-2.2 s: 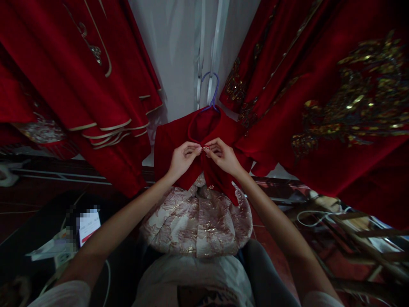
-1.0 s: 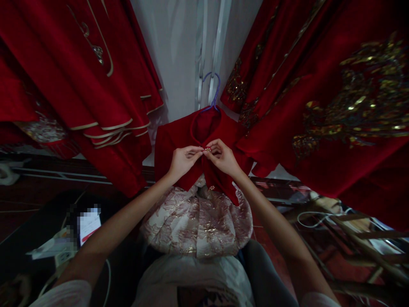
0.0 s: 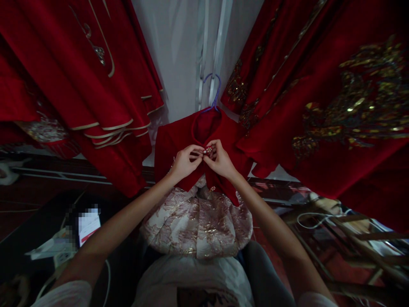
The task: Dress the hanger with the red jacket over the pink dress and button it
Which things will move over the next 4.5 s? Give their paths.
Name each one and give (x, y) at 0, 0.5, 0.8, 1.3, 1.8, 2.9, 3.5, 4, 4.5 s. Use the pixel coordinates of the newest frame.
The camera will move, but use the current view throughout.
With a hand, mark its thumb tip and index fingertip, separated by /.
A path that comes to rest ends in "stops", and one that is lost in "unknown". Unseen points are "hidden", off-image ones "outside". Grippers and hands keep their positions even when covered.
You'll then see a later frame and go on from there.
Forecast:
left hand: (201, 157)/(205, 151) (204, 163)/(202, 150) (208, 167)/(202, 152) (205, 171)/(206, 162) (218, 167)/(217, 160) (188, 166)/(185, 153) (177, 157)/(173, 156) (182, 157)/(179, 154) (179, 157)/(177, 152)
right hand: (205, 157)/(208, 148) (209, 162)/(211, 151) (211, 161)/(217, 153) (212, 165)/(216, 167) (219, 162)/(223, 164) (193, 176)/(193, 172) (193, 175)/(193, 172) (189, 172)/(188, 168) (188, 171)/(187, 168)

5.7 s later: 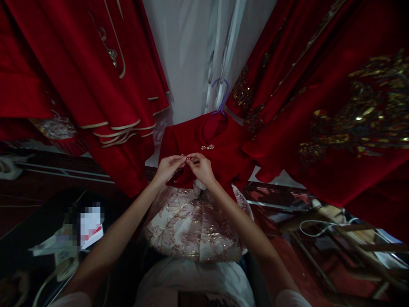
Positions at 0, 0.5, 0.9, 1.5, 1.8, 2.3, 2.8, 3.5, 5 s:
left hand: (186, 159)/(185, 158) (187, 163)/(185, 159) (186, 163)/(186, 160) (191, 172)/(186, 161) (192, 181)/(189, 170) (189, 176)/(187, 175) (181, 182)/(180, 180) (186, 191)/(189, 187) (187, 186)/(187, 182)
right hand: (189, 160)/(187, 157) (189, 161)/(187, 158) (189, 160)/(187, 158) (192, 171)/(192, 166) (200, 184)/(200, 179) (210, 185)/(209, 180) (204, 186)/(206, 183) (192, 186)/(195, 185) (188, 182)/(190, 181)

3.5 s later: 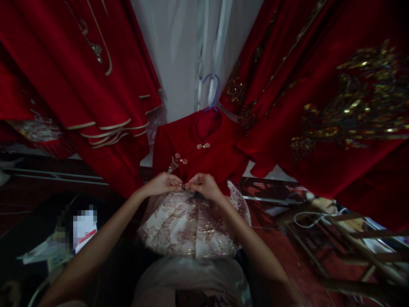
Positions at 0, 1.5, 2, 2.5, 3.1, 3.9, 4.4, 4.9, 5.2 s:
left hand: (180, 190)/(183, 186) (181, 185)/(182, 180) (179, 185)/(181, 182) (180, 184)/(182, 181) (180, 184)/(180, 182) (181, 183)/(182, 182) (180, 184)/(181, 181) (183, 184)/(181, 183) (184, 179)/(183, 176)
right hand: (187, 184)/(190, 184) (182, 181)/(185, 180) (183, 181)/(184, 180) (183, 180)/(182, 179) (181, 181)/(180, 180) (194, 187)/(191, 183) (197, 181)/(194, 179) stops

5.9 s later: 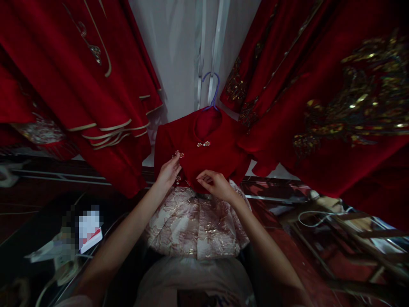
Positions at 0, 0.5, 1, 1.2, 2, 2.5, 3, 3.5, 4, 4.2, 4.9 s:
small red jacket with jeweled buttons: (202, 153) (202, 153) (202, 153) (202, 153) (205, 154) (206, 155) (206, 154) (206, 147) (207, 131) (208, 131) (162, 167)
pink brocade dress: (197, 219) (197, 219) (197, 219) (197, 219) (197, 219) (197, 219) (197, 219) (197, 219) (197, 219) (197, 219) (199, 200)
left hand: (180, 155)/(180, 154) (179, 157)/(180, 155) (181, 156)/(182, 156) (189, 156)/(194, 159) (204, 155)/(204, 146) (209, 153)/(210, 150) (209, 148)/(209, 149) (183, 144)/(182, 142) (174, 135)/(169, 131) (177, 135)/(169, 129) (173, 129)/(174, 127)
right hand: (200, 181)/(197, 180) (199, 182)/(197, 181) (199, 182)/(196, 182) (199, 184)/(196, 184) (213, 171)/(213, 168) (214, 171)/(213, 169) (213, 164)/(213, 157) (204, 145)/(223, 137) (235, 133)/(245, 128) (236, 129)/(247, 128) (253, 133)/(251, 135)

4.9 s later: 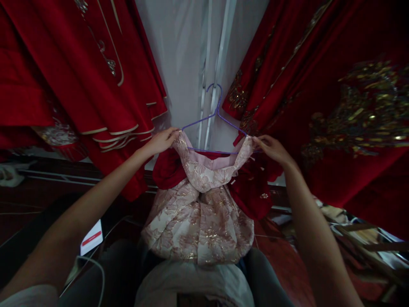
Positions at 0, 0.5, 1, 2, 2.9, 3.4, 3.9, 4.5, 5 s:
left hand: (177, 134)/(178, 133) (164, 139)/(165, 140) (202, 159)/(202, 160) (208, 169)/(206, 169) (206, 167)/(204, 167) (208, 168)/(205, 168) (206, 167)/(205, 167) (208, 168)/(206, 168) (204, 166)/(203, 166)
right hand: (253, 140)/(252, 142) (264, 145)/(264, 146) (250, 170)/(251, 171) (268, 154)/(263, 151) (274, 156)/(273, 152) (269, 153)/(266, 149) (275, 157)/(275, 152) (262, 149)/(259, 146) (271, 154)/(269, 155)

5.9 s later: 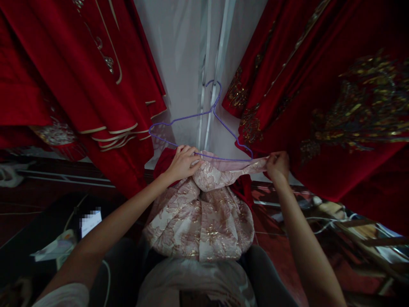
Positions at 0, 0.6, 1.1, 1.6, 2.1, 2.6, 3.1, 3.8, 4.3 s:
small red jacket with jeweled buttons: (168, 164) (168, 164) (168, 164) (168, 164) (168, 164) (168, 164) (168, 164) (170, 165) (189, 149)
left hand: (202, 163)/(202, 163) (212, 166)/(210, 167) (200, 162)/(199, 161) (207, 166)/(205, 166) (211, 162)/(211, 162) (158, 142)/(160, 143) (183, 129)/(184, 130) (163, 128)/(162, 131) (217, 155)/(217, 157)
right hand: (272, 157)/(273, 156) (255, 134)/(253, 136) (276, 152)/(274, 152) (266, 142)/(264, 143) (241, 131)/(239, 130) (246, 130)/(245, 130) (246, 130)/(246, 131) (245, 130)/(246, 132) (246, 132)/(248, 138)

